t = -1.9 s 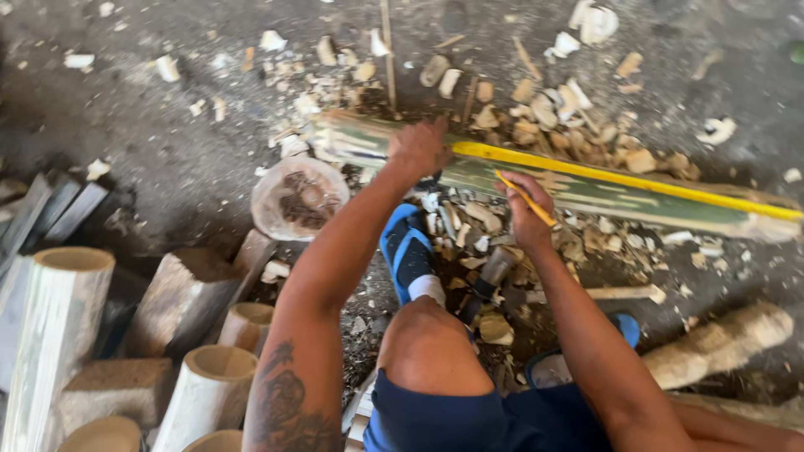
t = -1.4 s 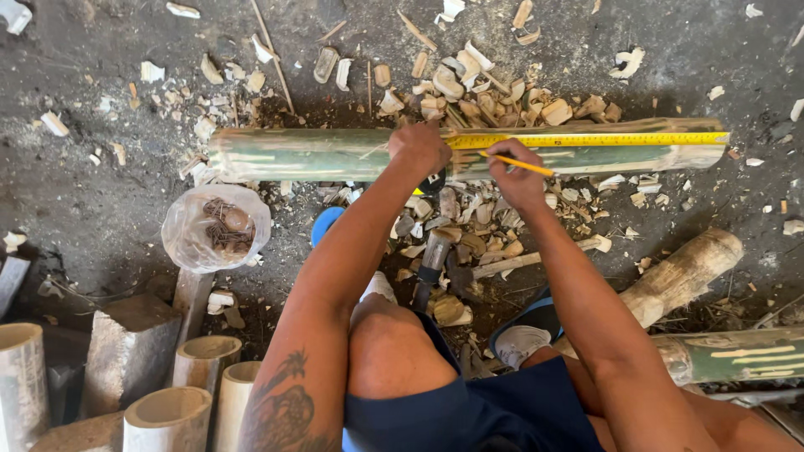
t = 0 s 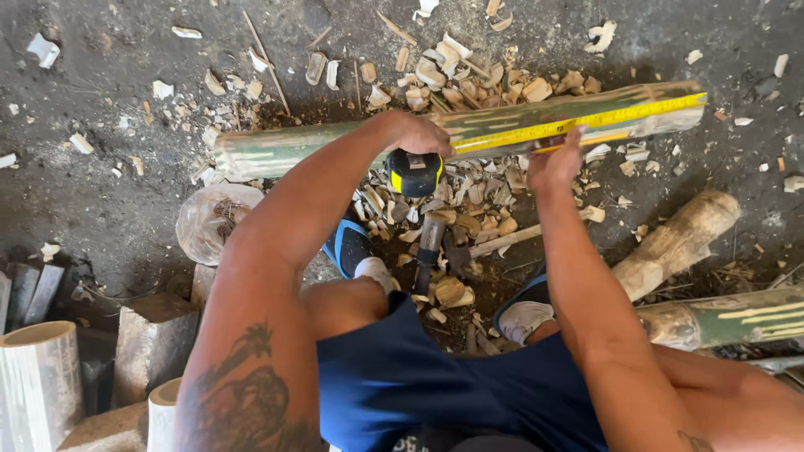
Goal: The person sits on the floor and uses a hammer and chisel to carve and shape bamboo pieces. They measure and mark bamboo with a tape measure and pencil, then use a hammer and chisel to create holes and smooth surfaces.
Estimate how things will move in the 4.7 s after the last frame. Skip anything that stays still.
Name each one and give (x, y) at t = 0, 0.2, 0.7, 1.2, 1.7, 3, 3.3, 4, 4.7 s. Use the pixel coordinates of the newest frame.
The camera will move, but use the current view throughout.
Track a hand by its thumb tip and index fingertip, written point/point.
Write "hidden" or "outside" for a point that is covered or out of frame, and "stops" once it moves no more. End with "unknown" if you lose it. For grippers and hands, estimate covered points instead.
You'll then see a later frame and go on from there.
yellow and black tape measure: (415, 172) (421, 177) (394, 177) (422, 172) (418, 177) (400, 212) (384, 213) (439, 202) (480, 205)
yellow pencil: (583, 142) (618, 112) (529, 113) (522, 111) (515, 110) hidden hidden hidden (614, 342)
left hand: (451, 156)/(447, 150) (463, 154)/(454, 150) (411, 143)/(397, 133) (431, 137)/(418, 127) (430, 140)/(415, 129) (410, 179)/(408, 182) (397, 177)/(393, 182) (462, 171)/(455, 177) (517, 177)/(504, 186)
right hand: (581, 128)/(561, 126) (591, 106)/(584, 115) (502, 124)/(501, 129) (497, 122)/(497, 129) (492, 124)/(493, 133) unknown

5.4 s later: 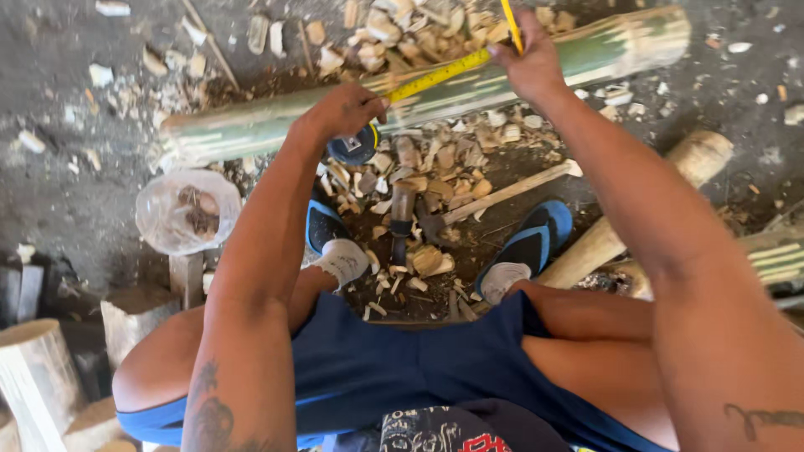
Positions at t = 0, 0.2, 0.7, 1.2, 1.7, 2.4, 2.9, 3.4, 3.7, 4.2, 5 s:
yellow and black tape measure: (353, 143) (369, 144) (391, 138) (398, 137) (396, 134) (390, 134) (384, 130) (386, 131) (387, 127) (397, 134) (276, 156)
yellow pencil: (511, 24) (494, 53) (531, 35) (552, 34) (557, 32) (594, 56) (553, 32) (564, 35) (574, 36) (423, 100) (434, 102)
left hand: (387, 100)/(379, 114) (384, 98)/(371, 94) (398, 93)/(380, 79) (405, 95)/(383, 86) (407, 95)/(383, 89) (408, 98)/(382, 89) (405, 97)/(382, 94) (407, 97)/(383, 92) (406, 96)/(380, 93) (409, 96)/(385, 85) (278, 124)/(256, 111)
right hand: (494, 48)/(506, 24) (490, 71)/(494, 64) (516, 54)/(515, 54) (533, 46)/(529, 49) (536, 46)/(532, 47) (584, 45)/(554, 60) (527, 52)/(538, 55) (529, 59)/(537, 57) (530, 55)/(534, 58) (423, 81)/(429, 71) (427, 82)/(432, 72)

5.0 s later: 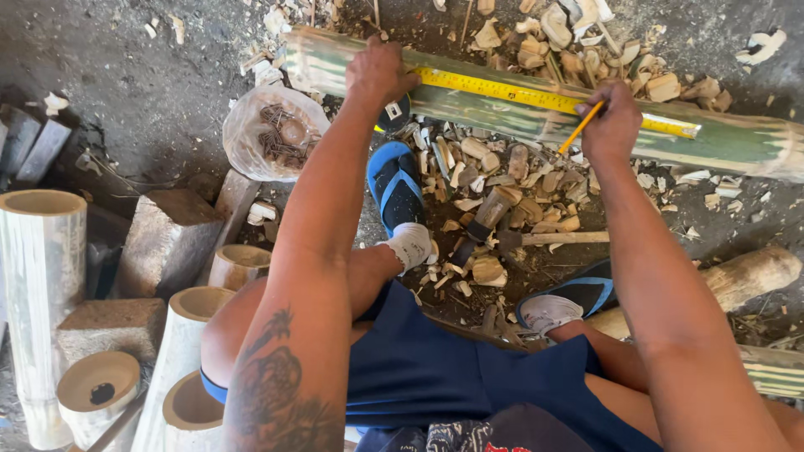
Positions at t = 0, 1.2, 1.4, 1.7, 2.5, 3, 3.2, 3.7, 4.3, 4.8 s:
yellow and black tape measure: (393, 113) (396, 113) (397, 108) (397, 113) (395, 111) (394, 113) (364, 111) (306, 224) (327, 241) (327, 241)
yellow pencil: (580, 127) (482, 109) (484, 104) (485, 108) (496, 95) (496, 94) (496, 118) (494, 155) (422, 93) (472, 143)
left hand: (416, 82)/(394, 57) (417, 81)/(398, 56) (417, 78)/(398, 54) (417, 83)/(399, 56) (416, 74)/(399, 56) (414, 76)/(401, 56) (395, 93)/(396, 75) (333, 200)/(339, 189) (386, 142)/(386, 133) (408, 77)/(414, 68)
right hand: (582, 105)/(597, 98) (462, 96)/(462, 100) (463, 94)/(462, 96) (466, 91)/(467, 98) (471, 88)/(476, 95) (469, 93)/(475, 97) (468, 108)/(475, 112) (466, 139)/(474, 140) (426, 124)/(436, 127) (484, 164)/(484, 154)

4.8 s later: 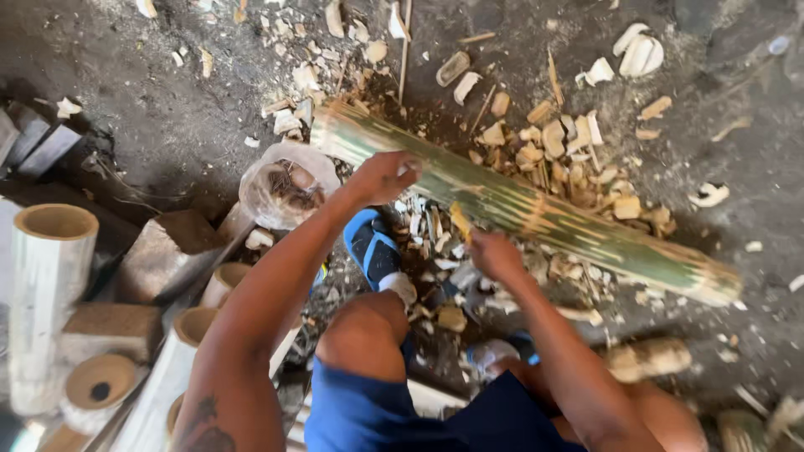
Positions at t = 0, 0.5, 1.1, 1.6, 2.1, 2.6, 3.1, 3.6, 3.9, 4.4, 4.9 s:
yellow pencil: (462, 223) (417, 320) hidden hidden hidden hidden hidden hidden hidden hidden hidden
left hand: (418, 171)/(425, 159) (257, 286)/(268, 273) unknown
right hand: (468, 241)/(471, 229) (364, 168)/(376, 150) unknown

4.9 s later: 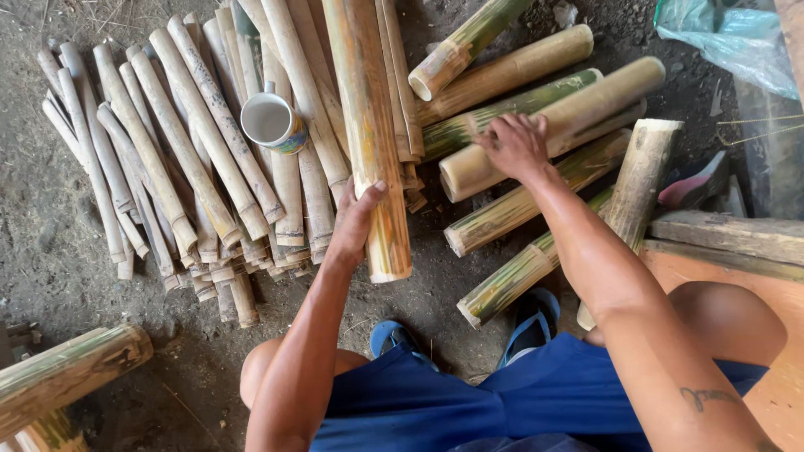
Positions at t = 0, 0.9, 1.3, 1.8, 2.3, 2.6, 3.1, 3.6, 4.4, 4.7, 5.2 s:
tan bamboo tube with orange streaks: (369, 132) (431, 127) (432, 123) (414, 129) (421, 140) (412, 139) (372, 138) (386, 134) (397, 143) (410, 158) (413, 356)
smooth tan bamboo tube: (553, 128) (552, 166) (522, 177) (460, 141) (460, 141) (460, 141) (459, 145) (516, 164) (527, 164) (521, 167) (597, 384)
green and tan bamboo tube: (534, 197) (534, 197) (534, 197) (556, 207) (562, 193) stops
slim green striped bamboo tube: (530, 261) (530, 261) (530, 261) (530, 261) (542, 257) (563, 276) stops
left hand: (383, 188)/(368, 165) (438, 172)/(431, 156) (440, 170)/(429, 154) (416, 179)/(406, 163) (422, 183)/(410, 162) (411, 178)/(403, 162) (373, 179)/(374, 164) (385, 185)/(378, 165) (398, 183)/(392, 165) (418, 215)/(409, 196) outside
right hand: (477, 140)/(490, 131) (541, 174)/(579, 165) (506, 191)/(538, 177) (514, 215)/(562, 219) (551, 231)/(569, 232) (496, 211)/(501, 204) (431, 175)/(469, 164) (545, 186)/(491, 168) (553, 190)/(498, 173) (546, 180)/(494, 190) (604, 328)/(521, 352)

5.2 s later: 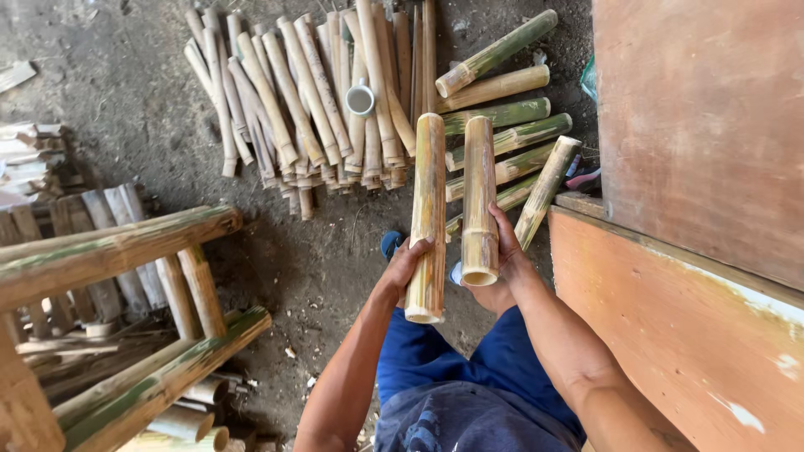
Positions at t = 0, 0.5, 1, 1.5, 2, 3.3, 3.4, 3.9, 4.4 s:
tan bamboo tube with orange streaks: (427, 216) (411, 224) (443, 216) (401, 272) outside outside outside outside outside
smooth tan bamboo tube: (479, 201) (464, 215) (514, 202) (457, 253) outside outside outside outside outside
left hand: (430, 239)/(433, 235) (397, 235)/(427, 250) (446, 222)/(444, 226) (386, 284)/(425, 266) outside outside outside outside outside
right hand: (491, 203)/(467, 214) (487, 206)/(454, 217) (535, 184)/(492, 196) (471, 210)/(443, 242) (341, 438)/(338, 421) outside outside outside outside

